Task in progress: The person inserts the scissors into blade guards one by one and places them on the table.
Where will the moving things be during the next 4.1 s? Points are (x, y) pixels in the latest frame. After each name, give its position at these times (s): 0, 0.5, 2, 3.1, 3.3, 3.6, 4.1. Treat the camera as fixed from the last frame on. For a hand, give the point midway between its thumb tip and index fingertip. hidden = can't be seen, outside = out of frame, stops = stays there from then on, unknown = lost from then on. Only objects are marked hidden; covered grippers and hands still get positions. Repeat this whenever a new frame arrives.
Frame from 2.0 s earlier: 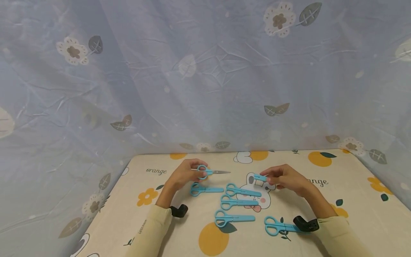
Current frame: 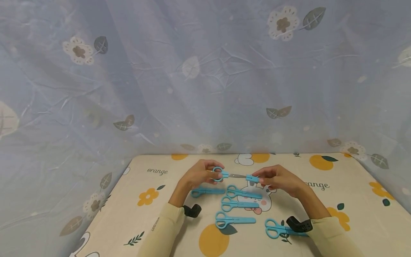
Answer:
light blue scissors: (229, 175) (230, 175) (234, 178) (236, 179) stops
light blue blade guard: (254, 179) (252, 179) (248, 181) stops
left hand: (222, 171) (224, 171) (228, 175) (231, 176) stops

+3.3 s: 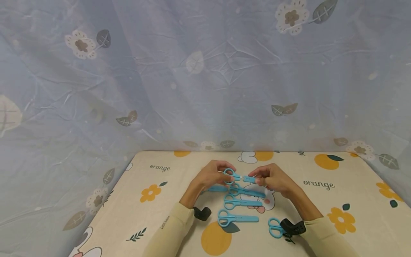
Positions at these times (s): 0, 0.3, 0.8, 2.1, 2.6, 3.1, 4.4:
light blue scissors: (240, 177) (240, 178) (240, 179) (240, 180) (238, 178) (233, 177) (211, 172)
light blue blade guard: (251, 180) (251, 180) (250, 181) (248, 183) (247, 180) (244, 179) (220, 174)
left hand: (234, 175) (234, 175) (235, 176) (235, 177) (233, 175) (228, 172) (204, 166)
right hand: (252, 178) (252, 179) (251, 179) (249, 181) (248, 180) (250, 179) (263, 181)

